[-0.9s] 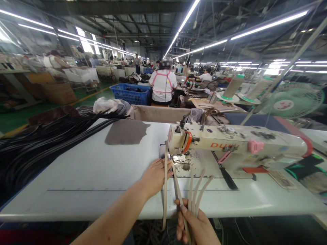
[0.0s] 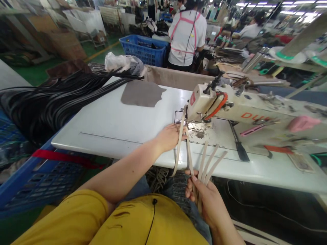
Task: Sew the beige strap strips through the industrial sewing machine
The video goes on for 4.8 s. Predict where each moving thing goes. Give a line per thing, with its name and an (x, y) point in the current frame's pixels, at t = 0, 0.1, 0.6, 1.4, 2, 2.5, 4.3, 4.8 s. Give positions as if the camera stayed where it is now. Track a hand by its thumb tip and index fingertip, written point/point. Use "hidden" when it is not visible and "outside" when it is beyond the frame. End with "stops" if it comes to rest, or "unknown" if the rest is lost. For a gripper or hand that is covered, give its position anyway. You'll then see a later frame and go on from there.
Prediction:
single beige strap strip: (190, 157) (189, 158) (190, 162) (191, 165) (191, 165) (191, 164) (188, 137) (189, 150)
bunch of beige strap strips: (203, 176) (203, 177) (204, 187) (207, 196) (207, 196) (208, 196) hidden hidden
right hand: (192, 174)/(187, 172) (192, 175)/(188, 173) (193, 186)/(188, 182) (194, 196)/(190, 192) stops

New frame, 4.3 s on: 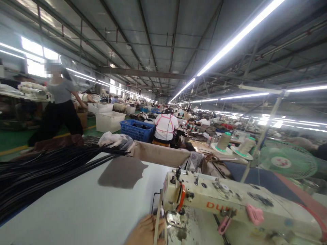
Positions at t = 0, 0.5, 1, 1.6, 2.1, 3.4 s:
single beige strap strip: (166, 237) outside outside outside outside outside

